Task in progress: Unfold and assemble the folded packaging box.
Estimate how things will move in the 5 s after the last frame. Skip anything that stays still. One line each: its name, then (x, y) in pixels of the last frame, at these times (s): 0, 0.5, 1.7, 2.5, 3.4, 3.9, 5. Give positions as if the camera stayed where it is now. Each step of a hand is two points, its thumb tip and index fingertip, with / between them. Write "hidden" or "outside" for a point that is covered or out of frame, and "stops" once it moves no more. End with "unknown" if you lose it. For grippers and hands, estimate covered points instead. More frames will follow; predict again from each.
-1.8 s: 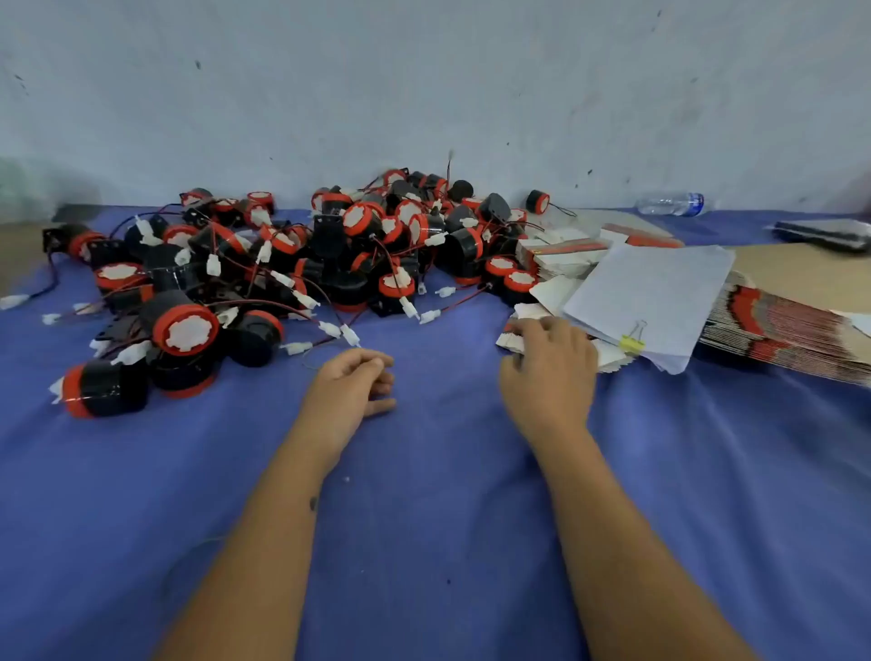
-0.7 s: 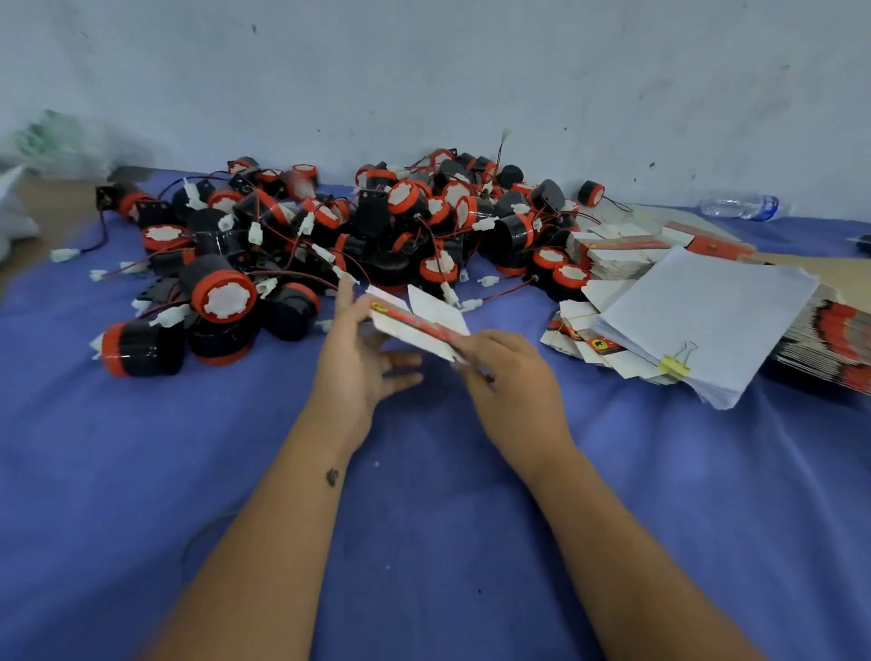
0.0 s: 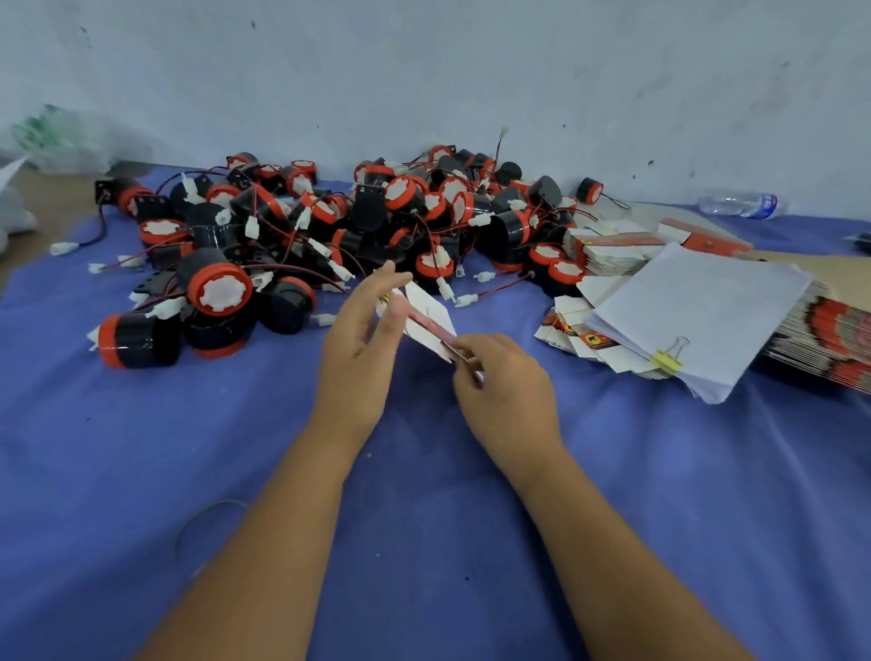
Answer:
red and white packaging box: (429, 326) (473, 342) (439, 338) (433, 340) (409, 339) (419, 362) (415, 349)
left hand: (403, 296)/(417, 273) (447, 393)/(444, 286) (432, 332)/(407, 309) (400, 292)/(415, 285) (376, 301)/(398, 265) (393, 329)/(411, 314) (382, 285)/(418, 303)
right hand: (462, 354)/(449, 344) (528, 328)/(513, 334) (470, 339)/(446, 314) (458, 329)/(470, 284) (429, 329)/(415, 291) (438, 335)/(421, 317) (435, 330)/(432, 321)

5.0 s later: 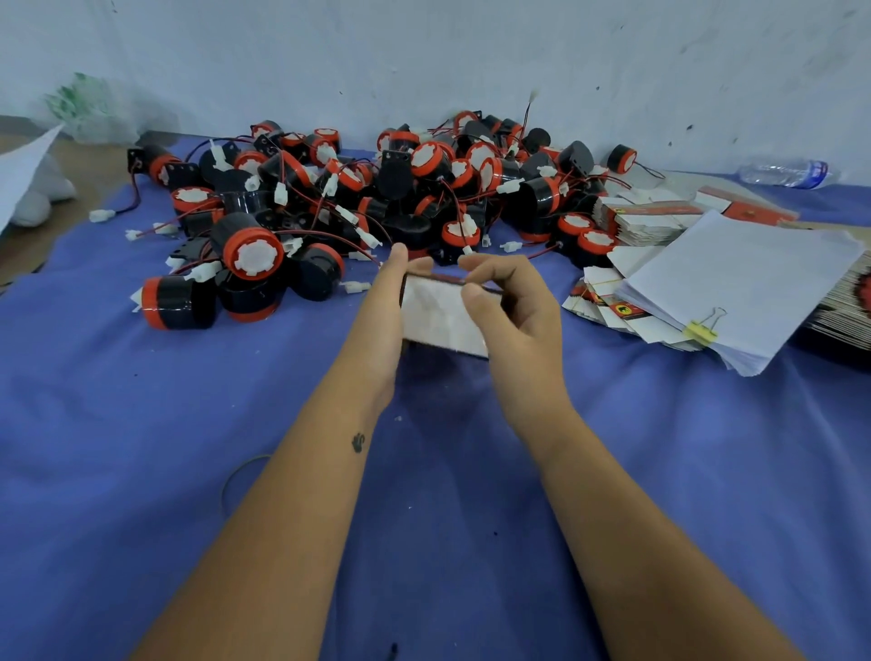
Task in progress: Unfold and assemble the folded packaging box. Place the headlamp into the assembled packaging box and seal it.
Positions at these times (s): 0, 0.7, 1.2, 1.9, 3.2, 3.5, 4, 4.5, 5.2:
red and white packaging box: (445, 313) (454, 313) (446, 294) (388, 280) (429, 305) (403, 316) (428, 291) (436, 316) (431, 315)
black and red headlamp: (429, 159) (429, 159) (429, 159) (429, 159) (522, 252) (424, 282) (423, 303) (419, 316) (426, 318)
left hand: (412, 249)/(448, 267) (429, 314)/(440, 262) (417, 310)/(424, 254) (359, 304)/(339, 241) (383, 304)/(391, 245) (375, 262)/(391, 244) (402, 269)/(391, 238) (406, 301)/(415, 279) (411, 300)/(411, 277)
right hand: (466, 293)/(463, 284) (508, 314)/(507, 273) (448, 353)/(422, 346) (486, 242)/(505, 283) (495, 276)/(548, 217) (423, 310)/(443, 246) (418, 318)/(418, 318) (525, 283)/(527, 285) (464, 281)/(452, 273)

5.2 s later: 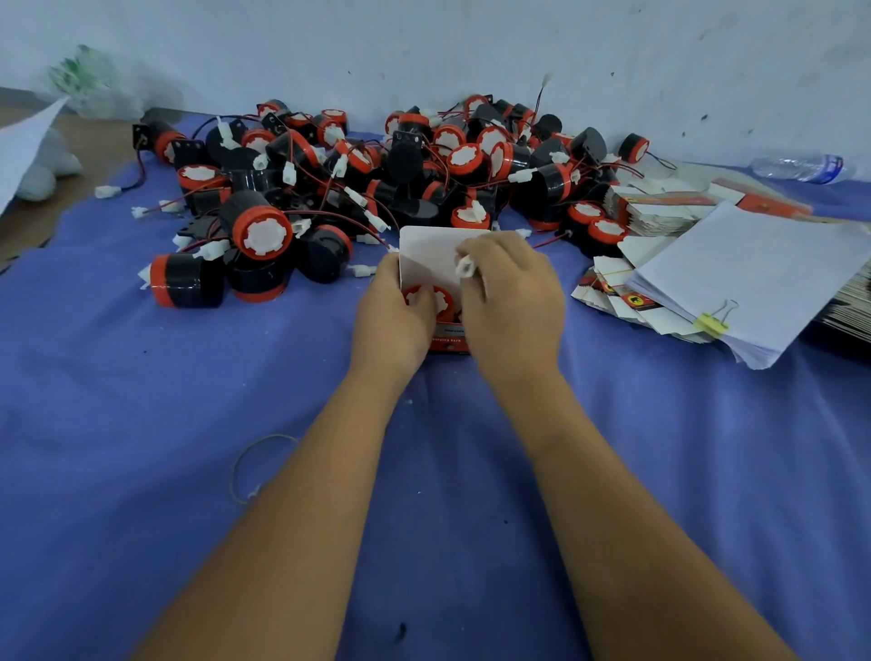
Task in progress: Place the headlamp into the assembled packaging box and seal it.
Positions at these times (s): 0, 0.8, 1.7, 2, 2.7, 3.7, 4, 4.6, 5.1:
left hand: (420, 284)/(421, 262) (427, 286)/(432, 262) (440, 287)/(446, 266) (438, 285)/(441, 266) (442, 282)/(439, 267) (432, 286)/(438, 260) (442, 285)/(444, 260) (414, 264)/(441, 249) (427, 290)/(434, 275)
right hand: (475, 266)/(464, 257) (450, 246)/(447, 241) (467, 280)/(455, 259) (463, 285)/(457, 285) (468, 286)/(463, 281) (469, 289)/(460, 273) (465, 294)/(467, 269) (464, 272)/(464, 290) (466, 285)/(454, 271)

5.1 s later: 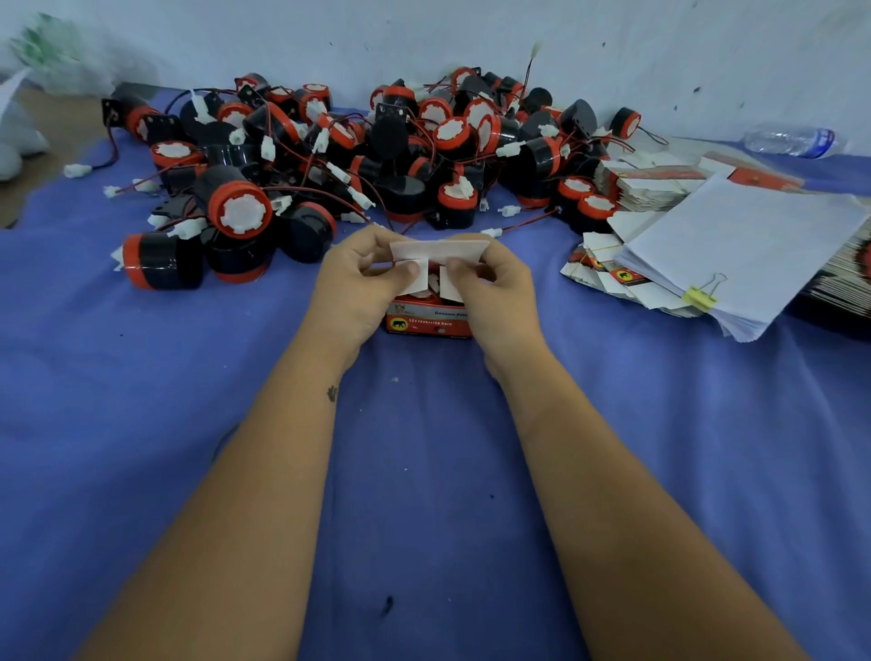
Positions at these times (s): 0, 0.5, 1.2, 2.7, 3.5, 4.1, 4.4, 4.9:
left hand: (412, 267)/(419, 251) (410, 268)/(432, 259) (415, 300)/(427, 258) (402, 291)/(406, 236) (388, 270)/(400, 255) (398, 262)/(403, 244) (412, 300)/(412, 273) (409, 296)/(418, 261)
right hand: (452, 261)/(440, 247) (477, 276)/(450, 274) (436, 304)/(442, 261) (456, 273)/(452, 259) (450, 272)/(449, 264) (464, 272)/(461, 268) (470, 279)/(467, 273) (455, 294)/(452, 276)

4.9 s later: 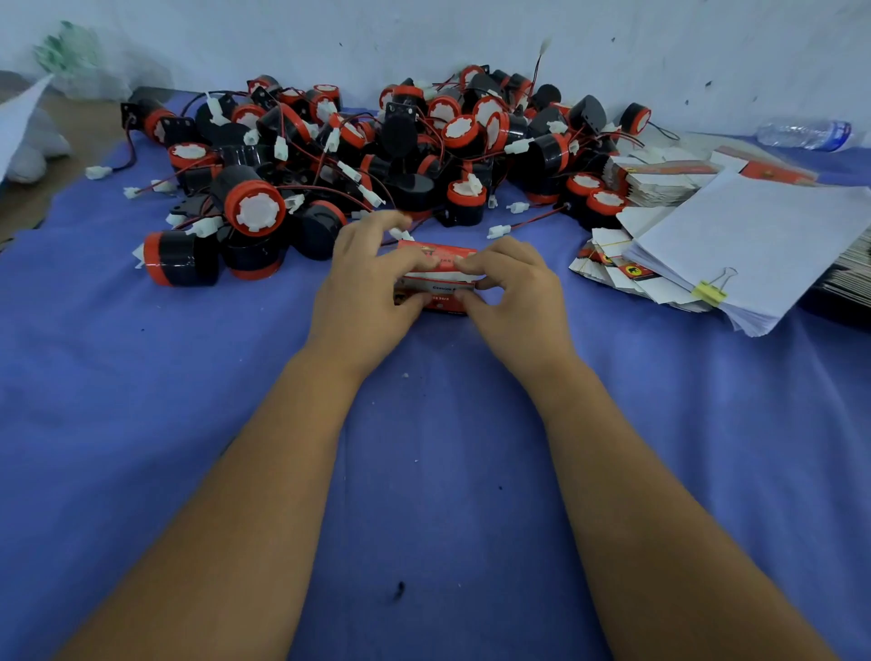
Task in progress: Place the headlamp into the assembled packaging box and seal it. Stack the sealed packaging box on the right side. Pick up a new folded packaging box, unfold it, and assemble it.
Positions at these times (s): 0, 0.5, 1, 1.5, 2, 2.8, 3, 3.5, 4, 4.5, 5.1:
red and white packaging box: (438, 277) (443, 278) (441, 275) (440, 273) (424, 273) (498, 303) (633, 347) (804, 378) stops
red and white packaging box: hidden hidden hidden hidden hidden hidden hidden hidden (633, 245) (443, 214) (411, 207)
left hand: (419, 291)/(428, 257) (423, 290)/(450, 247) (419, 287)/(439, 250) (417, 276)/(434, 257) (378, 260)/(392, 221) (474, 307)/(526, 288) (611, 343)/(668, 332) (620, 301)/(663, 287) (489, 277)/(517, 275) (414, 255)/(449, 257) (371, 223)/(384, 214)
right hand: (464, 289)/(461, 271) (469, 272)/(477, 254) (463, 280)/(468, 259) (454, 297)/(461, 285) (464, 298)/(447, 248) (498, 305)/(517, 307) (661, 325)/(661, 338) (745, 294)/(744, 275) (674, 264)/(660, 249) (425, 292)/(408, 272) (593, 248)/(627, 225)

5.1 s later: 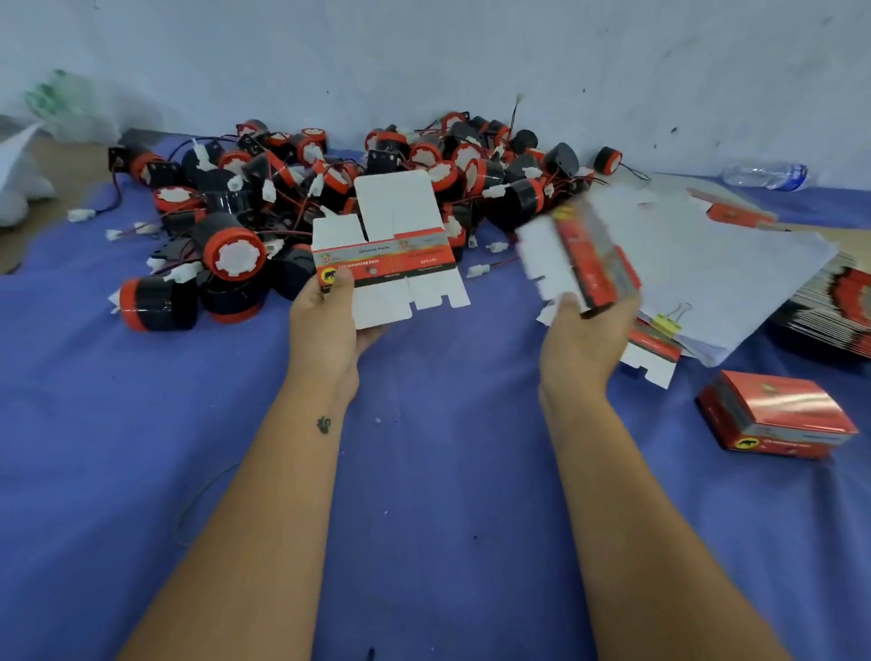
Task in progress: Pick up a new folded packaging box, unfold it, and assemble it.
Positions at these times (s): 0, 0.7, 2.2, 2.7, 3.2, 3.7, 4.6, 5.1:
red and white packaging box: (389, 253) (411, 280) (463, 280) (452, 298) (447, 308) (446, 311) (444, 328) (450, 316)
flat red and white folded box: (592, 256) (637, 287) stops
left hand: (350, 268)/(362, 260) (372, 254)/(378, 227) (464, 292)/(446, 245) (434, 277)/(428, 254) (395, 249)/(428, 245) (426, 285)/(443, 259) (414, 280)/(444, 291) (428, 292)/(433, 266)
right hand: (566, 292)/(597, 270) (431, 321)/(424, 303) (536, 268)/(508, 281) (466, 283)/(462, 277) (465, 305)/(460, 266) (464, 313)/(459, 259) (470, 296)/(452, 297) (458, 312)/(469, 262)

